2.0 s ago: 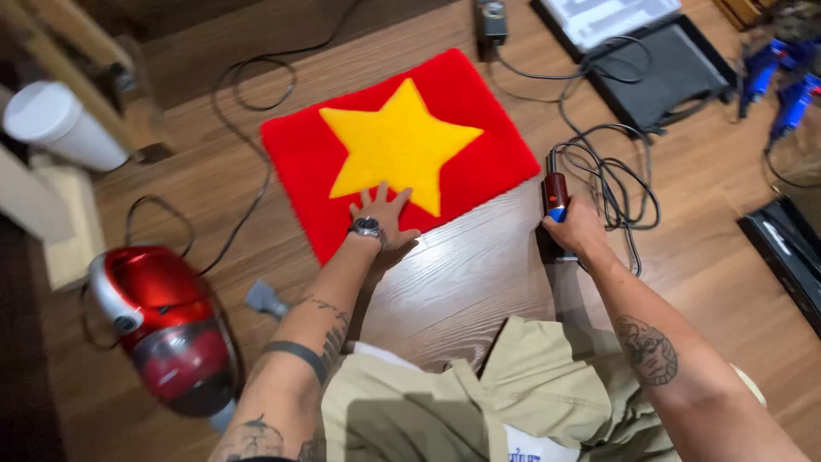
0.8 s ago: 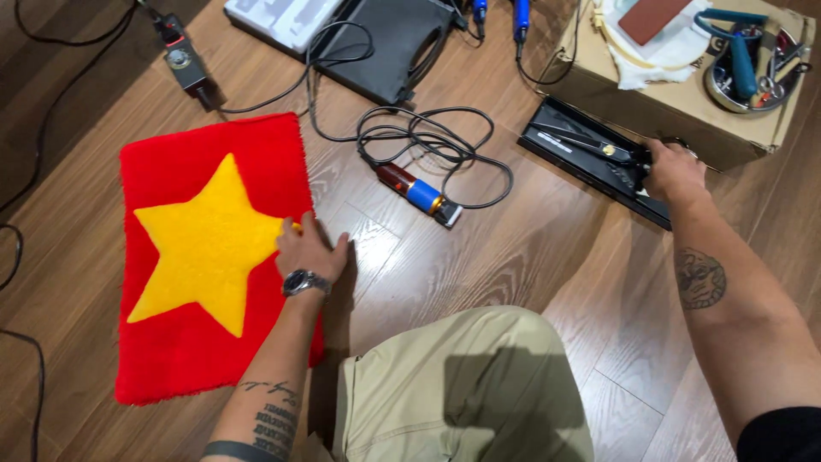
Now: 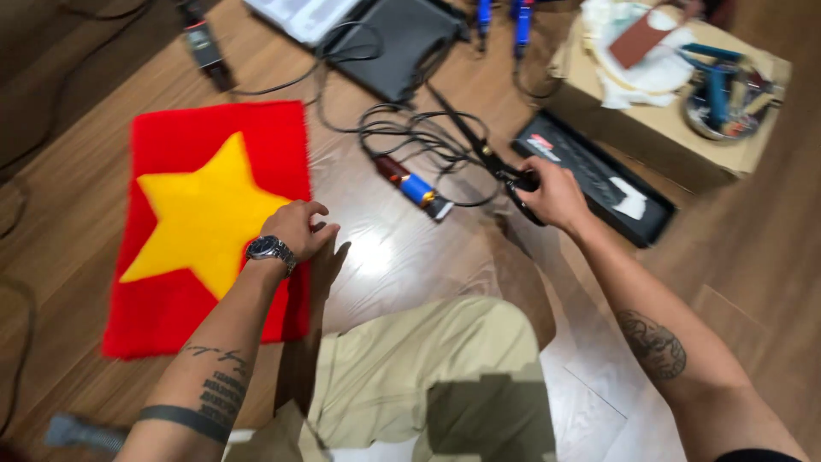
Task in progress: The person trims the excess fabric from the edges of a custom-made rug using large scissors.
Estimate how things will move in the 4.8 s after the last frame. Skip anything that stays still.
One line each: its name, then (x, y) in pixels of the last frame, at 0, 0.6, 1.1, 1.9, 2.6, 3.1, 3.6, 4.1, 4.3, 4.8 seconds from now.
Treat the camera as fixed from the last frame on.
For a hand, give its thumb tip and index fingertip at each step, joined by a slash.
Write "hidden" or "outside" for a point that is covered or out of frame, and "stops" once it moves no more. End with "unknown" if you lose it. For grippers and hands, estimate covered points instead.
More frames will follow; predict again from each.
red rug with yellow star: (210, 225) (217, 231) (163, 240) (146, 226) (143, 234) (139, 230) (159, 221) (163, 226) (149, 230) (57, 219)
large black scissors: (493, 159) (348, 211) (318, 246) (320, 243) (311, 255) (315, 254) (320, 251) (316, 266) (306, 276) (275, 279)
left hand: (335, 228)/(323, 215) (292, 292)/(244, 259) (261, 249)/(204, 248) (303, 269)/(284, 222) (235, 334)/(231, 269) (242, 325)/(253, 273) (184, 318)/(129, 350) (182, 316)/(155, 332) (123, 308)/(124, 311) outside
right hand: (509, 188)/(522, 168) (375, 244)/(382, 242) (347, 261)/(359, 278) (347, 260)/(355, 278) (339, 266)/(351, 280) (343, 268)/(356, 280) (345, 267)/(361, 274) (345, 283)/(362, 279) (337, 291)/(354, 290) (302, 288)/(322, 295)

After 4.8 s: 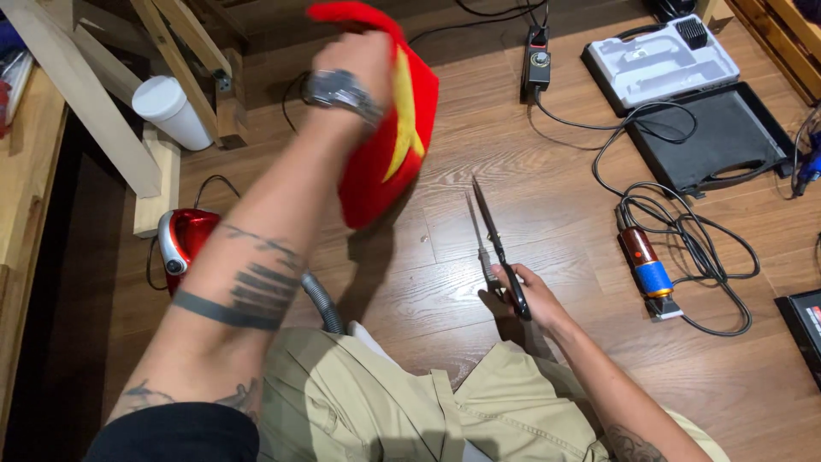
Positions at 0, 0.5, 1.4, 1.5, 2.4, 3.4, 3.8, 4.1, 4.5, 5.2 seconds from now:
red rug with yellow star: (395, 122) (477, 177) (428, 163) (429, 160) (427, 160) (424, 164) (410, 155) (403, 150) stops
large black scissors: (498, 245) (550, 265) (549, 205) (558, 205) (565, 219) (560, 225) (557, 220) (548, 230) (536, 255) (519, 255)
left hand: (376, 72)/(374, 59) (511, 249)/(507, 245) (490, 230)/(488, 206) (483, 230)/(483, 196) (491, 243)/(481, 197) (480, 281)/(483, 223) (495, 248)/(480, 193) (503, 233)/(493, 187) (489, 236)/(487, 196) (487, 224)/(481, 189)
right hand: (496, 265)/(499, 281) (543, 258)/(538, 277) (546, 222)/(551, 236) (557, 224)/(561, 240) (572, 252)/(591, 248) (561, 257)/(580, 257) (556, 257)/(567, 249) (543, 264)/(543, 264) (531, 282)/(544, 286) (511, 292)/(550, 279)

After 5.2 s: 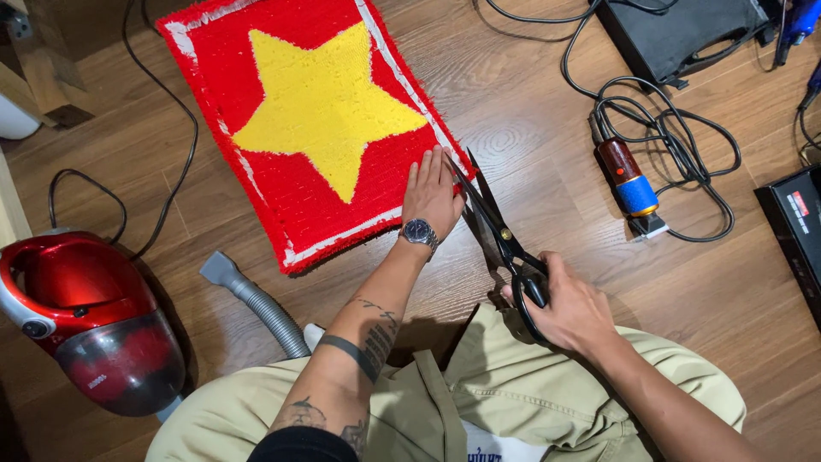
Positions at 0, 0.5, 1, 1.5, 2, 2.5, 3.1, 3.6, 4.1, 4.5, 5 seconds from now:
large black scissors: (507, 237) (505, 230) (504, 228) (504, 225) (505, 226) (517, 224) (508, 229) (509, 229) (508, 227) (509, 228) (523, 222)
left hand: (457, 194)/(442, 150) (468, 195)/(443, 148) (467, 191)/(442, 144) (467, 191)/(442, 143) (468, 191)/(442, 143) (464, 179)/(444, 144) (454, 179)/(444, 142) stops
right hand: (507, 291)/(547, 259) (507, 277)/(546, 257) (505, 272)/(543, 251) (508, 272)/(541, 249) (521, 270)/(542, 250) (526, 271)/(551, 249) (523, 274)/(550, 249) (525, 272)/(552, 249) (526, 271)/(549, 251) stops

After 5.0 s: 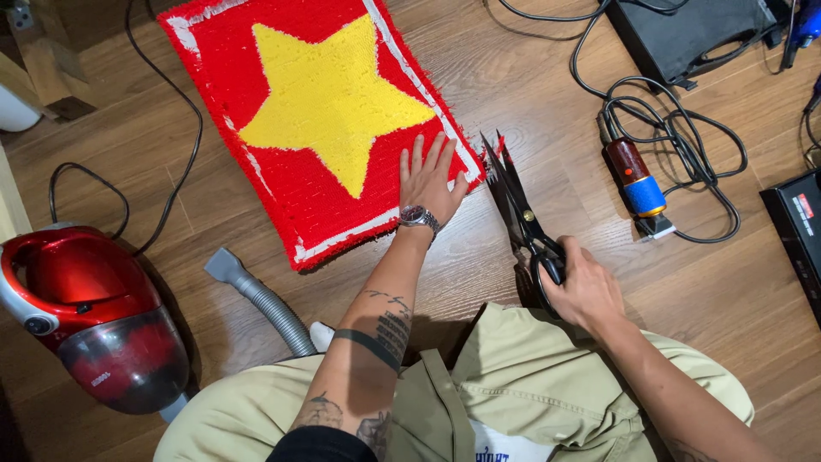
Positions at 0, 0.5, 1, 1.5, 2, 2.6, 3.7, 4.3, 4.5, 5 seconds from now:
large black scissors: (529, 218) (513, 222) (511, 219) (509, 218) (512, 218) (506, 214) (502, 218) (496, 212) stops
left hand: (461, 176)/(450, 138) (461, 179)/(450, 140) (461, 179)/(450, 141) (461, 180)/(448, 141) (460, 180)/(448, 142) (461, 181)/(447, 142) (464, 188)/(436, 126) stops
right hand: (537, 265)/(560, 242) (529, 267)/(551, 243) (529, 263)/(547, 241) (530, 259)/(546, 242) (527, 261)/(547, 239) (527, 257)/(541, 237) (516, 259)/(535, 237) stops

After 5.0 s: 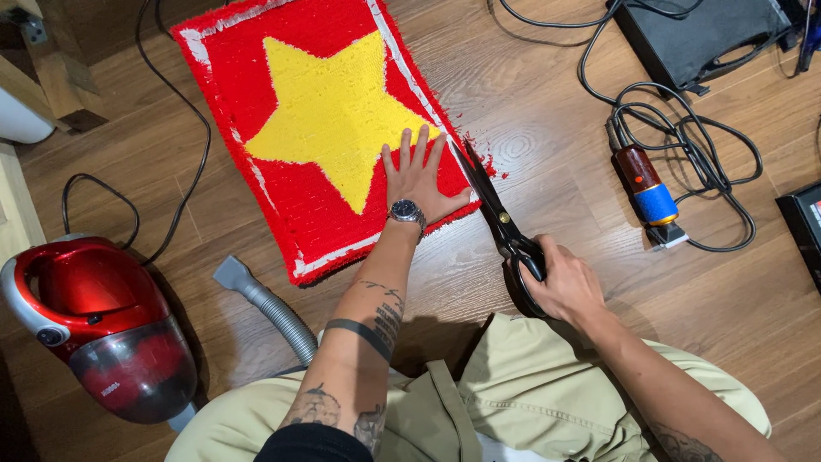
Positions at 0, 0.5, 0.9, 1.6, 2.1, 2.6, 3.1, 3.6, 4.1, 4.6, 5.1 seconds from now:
red rug with yellow star: (333, 121) (334, 122) (334, 122) (336, 132) (332, 140) stops
large black scissors: (504, 221) (501, 216) (501, 216) (519, 213) (511, 229) (497, 235) (491, 227) (488, 224) (492, 225) (488, 224) (513, 219)
left hand: (470, 196)/(440, 133) (470, 198)/(436, 132) (471, 196)/(436, 132) (468, 206)/(433, 145) (450, 183)/(427, 138) (453, 182)/(426, 135) (456, 186)/(422, 134) (456, 184)/(421, 134) (454, 184)/(422, 135) (457, 187)/(420, 134) (451, 180)/(422, 137)
right hand: (519, 263)/(539, 241) (518, 258)/(532, 237) (519, 256)/(532, 236) (533, 262)/(543, 239) (514, 274)/(534, 260) (505, 276)/(529, 264) (500, 268)/(522, 253) (500, 265)/(519, 250) (503, 266)/(525, 253) (498, 265)/(522, 248) (522, 266)/(542, 249)

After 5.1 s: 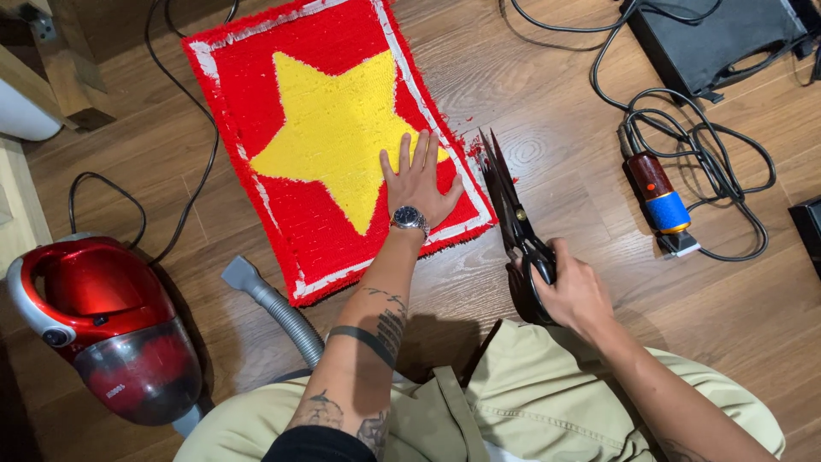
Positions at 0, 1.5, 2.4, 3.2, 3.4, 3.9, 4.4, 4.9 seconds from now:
large black scissors: (521, 218) (511, 236) (515, 238) (520, 228) (519, 228) (520, 229) (514, 239) (511, 237)
left hand: (459, 178)/(431, 135) (459, 185)/(439, 148) (458, 187)/(448, 151) (451, 164)/(451, 162) (445, 161)/(449, 156) (444, 146)/(440, 148) (449, 162)/(446, 154) (448, 155)/(446, 154)
right hand: (530, 266)/(550, 248) (529, 279)/(550, 256) (537, 283)/(557, 261) (537, 274)/(558, 256) (536, 273)/(557, 253) (538, 275)/(558, 253) stops

